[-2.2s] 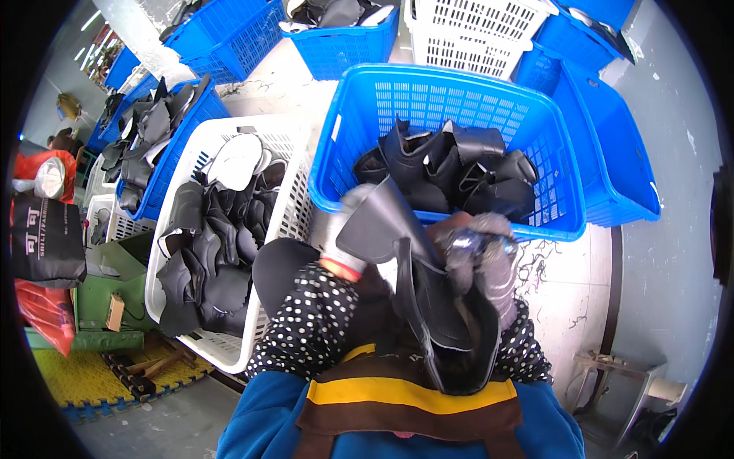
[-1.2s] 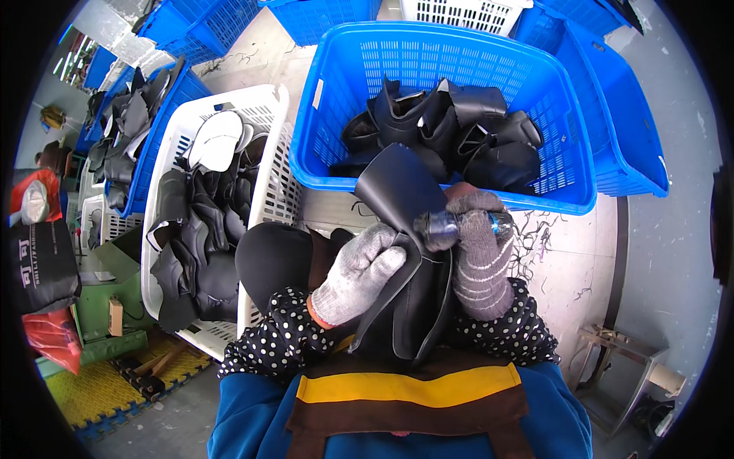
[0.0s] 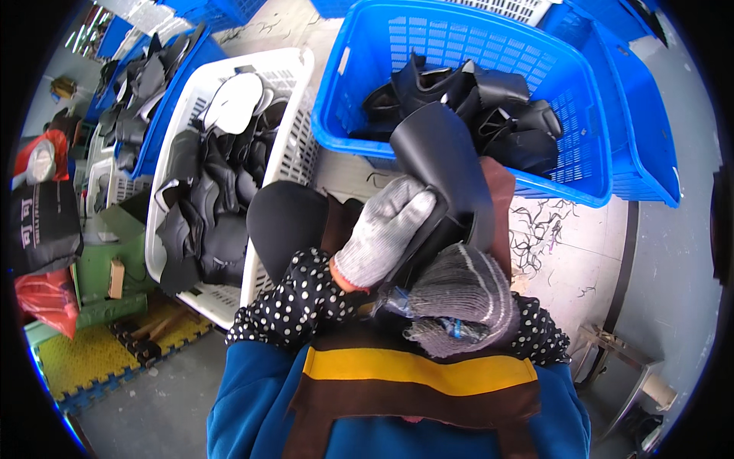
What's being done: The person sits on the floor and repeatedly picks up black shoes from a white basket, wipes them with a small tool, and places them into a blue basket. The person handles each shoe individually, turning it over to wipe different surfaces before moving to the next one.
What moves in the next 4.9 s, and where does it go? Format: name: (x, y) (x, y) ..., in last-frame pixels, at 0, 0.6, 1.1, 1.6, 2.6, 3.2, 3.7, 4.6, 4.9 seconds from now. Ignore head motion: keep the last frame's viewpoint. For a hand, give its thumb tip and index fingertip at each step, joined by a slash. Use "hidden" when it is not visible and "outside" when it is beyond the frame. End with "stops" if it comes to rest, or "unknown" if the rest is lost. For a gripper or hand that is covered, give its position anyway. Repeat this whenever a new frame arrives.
small blue tape-wrapped tool: (427, 317) (414, 326) (439, 272) (445, 266) (542, 219) (526, 274) (499, 326) (517, 257) (517, 246)
black leather shoe upper: (442, 207) (441, 208) (439, 213) (436, 211) (440, 198) (438, 196) (453, 192) (444, 84) (495, 110)
left hand: (429, 202)/(430, 209) (416, 196)/(423, 198) (416, 197)/(425, 194) (413, 192)/(420, 202) (404, 258)/(430, 251) (401, 258)/(424, 256) (410, 265)/(436, 255) (405, 83)/(402, 75) (370, 76)/(353, 44)
right hand: (414, 331)/(400, 300) (406, 344)/(387, 317) (423, 278)/(422, 255) (423, 275)/(423, 251) (549, 208)/(539, 207) (501, 265)/(512, 251) (462, 306)/(470, 281) (459, 254)/(463, 228) (471, 236)/(477, 216)

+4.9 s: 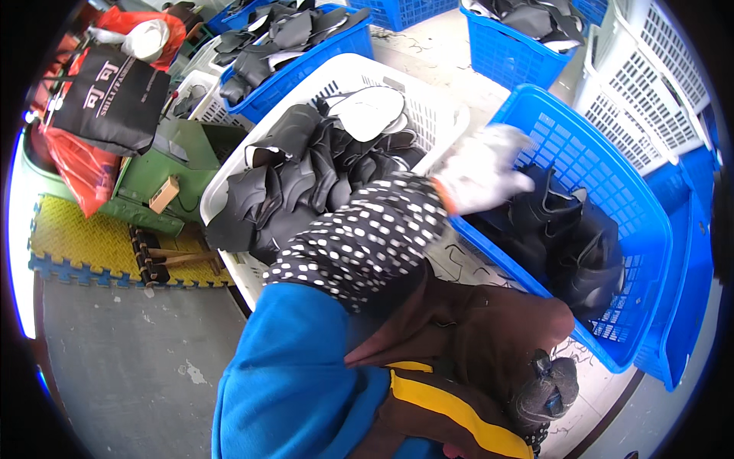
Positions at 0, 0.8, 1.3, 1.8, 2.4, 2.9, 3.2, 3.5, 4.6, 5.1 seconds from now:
small blue tape-wrapped tool: (548, 384) (542, 373) (579, 373) (550, 372) (551, 375) (542, 382) (515, 401) (479, 421) (521, 387) (586, 374)
black leather shoe upper: hidden (349, 165) (512, 309) (496, 329) (487, 323) (486, 322) (488, 320) (502, 319) (501, 320) (507, 309)
left hand: (523, 185)/(525, 146) (323, 149)/(330, 132) (477, 415)/(494, 416) (511, 342)/(516, 320) (503, 359)/(504, 351) (507, 360)/(507, 346) (512, 346)/(513, 337) (512, 335)/(517, 335) (499, 350)/(499, 316) (466, 358)/(487, 367)
right hand: (520, 360)/(534, 347) (528, 364)/(543, 357) (561, 378)/(581, 352) (533, 381)/(551, 360) (540, 369)/(553, 354) (531, 380)/(545, 366) (495, 398)/(509, 369) (454, 413)/(472, 400) (476, 376)/(499, 353) (593, 376)/(593, 355)

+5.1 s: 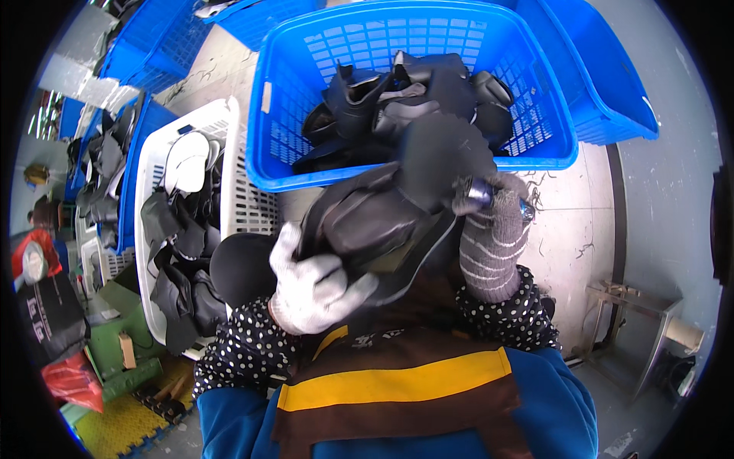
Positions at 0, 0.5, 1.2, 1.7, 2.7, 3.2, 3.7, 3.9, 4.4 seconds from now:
small blue tape-wrapped tool: (495, 202) (481, 222) (450, 309) (415, 344) (467, 234) (446, 233) (441, 127) (465, 141) (462, 221)
black leather shoe upper: (399, 207) (393, 220) (400, 214) (408, 206) (449, 85) stops
black leather shoe upper: hidden hidden hidden hidden hidden (178, 224) (218, 194) (340, 228) (356, 256)
left hand: (350, 288)/(370, 281) (343, 301)/(362, 299) (347, 295)/(370, 289) (361, 295)/(382, 282) (208, 191)/(203, 191) (169, 223)/(166, 227) (166, 255)/(167, 231) (244, 252)/(264, 213) (310, 237)/(273, 214)
right hand: (502, 198)/(487, 178) (472, 203)/(468, 203) (411, 307)/(410, 284) (391, 352)/(388, 318) (431, 227)/(440, 205) (422, 219)/(434, 199) (479, 174)/(462, 134) (510, 165)/(485, 130) (493, 234)/(462, 195)

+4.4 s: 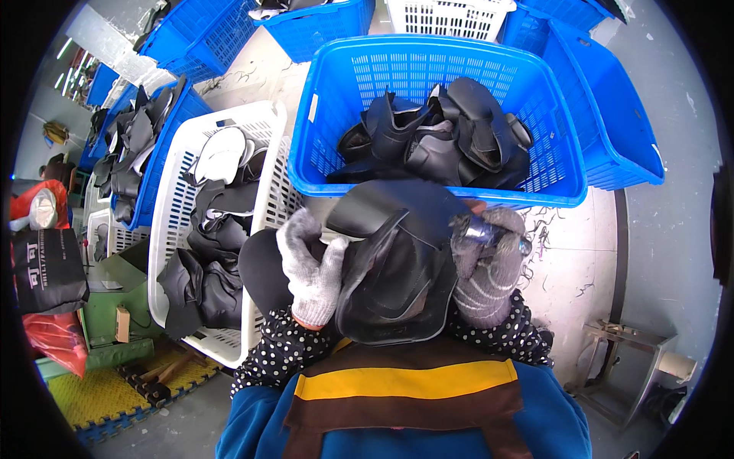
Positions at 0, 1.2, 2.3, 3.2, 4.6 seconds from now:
small blue tape-wrapped tool: (491, 235) (433, 274) (376, 350) (495, 207) (480, 296)
black leather shoe upper: (396, 258) (414, 252) (429, 257) (411, 223) (412, 246)
left hand: (350, 239)/(318, 213) (375, 245)/(385, 242) (389, 224)/(404, 228) (364, 291)/(371, 281) (361, 310)/(364, 307)
right hand: (515, 247)/(492, 214) (413, 288)/(417, 261) (374, 361)/(359, 343) (492, 205)/(493, 192) (460, 291)/(461, 273)

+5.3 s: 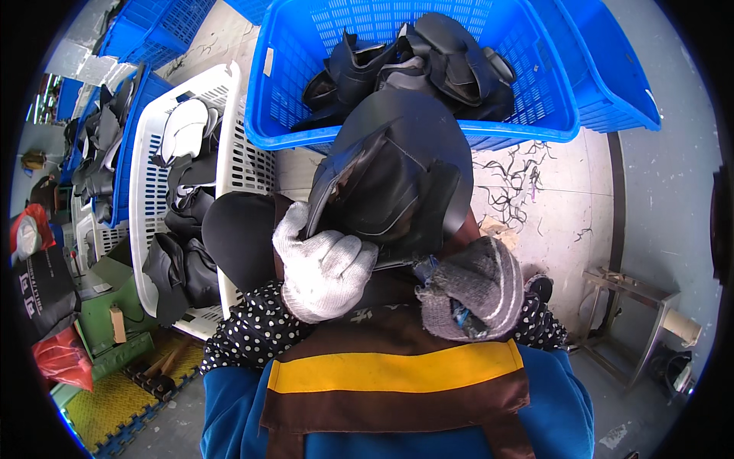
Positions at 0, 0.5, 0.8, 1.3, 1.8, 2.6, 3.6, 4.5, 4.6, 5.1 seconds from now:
small blue tape-wrapped tool: (447, 296) (441, 291) (450, 233) (419, 189) (412, 196) (358, 314) (446, 176) (419, 217) (418, 230) (381, 305)
black leather shoe upper: (392, 181) (379, 158) (302, 58) (312, 80) stops
black leather shoe upper: hidden hidden hidden hidden (193, 175) (300, 215) (375, 187) (372, 187) (372, 191) (387, 185)
left hand: (358, 258)/(366, 252) (347, 210)/(323, 198) (280, 74)/(264, 64) (208, 119)/(205, 125) (199, 160)/(198, 165) (329, 156)/(342, 136) (349, 184)/(365, 178) (353, 189)/(364, 180) (354, 185)/(364, 190) (358, 177)/(365, 187)
right hand: (428, 299)/(424, 268) (417, 298)/(405, 272) (393, 241)/(382, 210) (361, 178)/(359, 150) (367, 202)/(368, 172) (322, 298)/(296, 267) (434, 184)/(438, 149) (396, 233)/(389, 189) (397, 243)/(387, 208) (363, 302)/(338, 285)

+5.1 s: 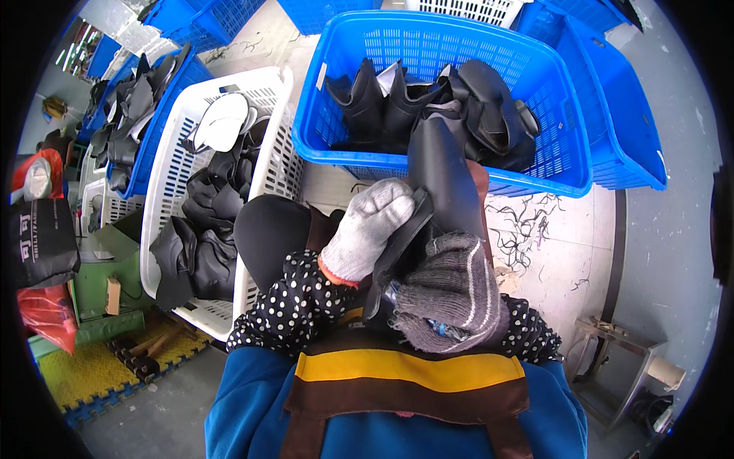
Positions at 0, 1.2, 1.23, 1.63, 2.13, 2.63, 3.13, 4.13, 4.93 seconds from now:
small blue tape-wrapped tool: (422, 316) (412, 300) (405, 297) (461, 218) (518, 205) (513, 225) (488, 279) (441, 313) (485, 238)
black leather shoe upper: (434, 216) (435, 200) (435, 200) (410, 208) (441, 196) (432, 208) (433, 208) (445, 193) (353, 122)
left hand: (410, 204)/(414, 214) (409, 177)/(414, 188) (407, 176)/(412, 187) (408, 275)/(386, 205) (372, 264)/(403, 253) (365, 275)/(394, 273) (372, 282)/(398, 271) (404, 257)/(407, 239) (246, 153)/(246, 142)
right hand: (403, 312)/(391, 293) (392, 302)/(373, 286) (389, 303)/(369, 284) (429, 225)/(438, 192) (530, 197)/(510, 193) (511, 209)/(504, 213) (465, 275)/(471, 253) (432, 292)/(432, 274) (401, 226)/(403, 209)

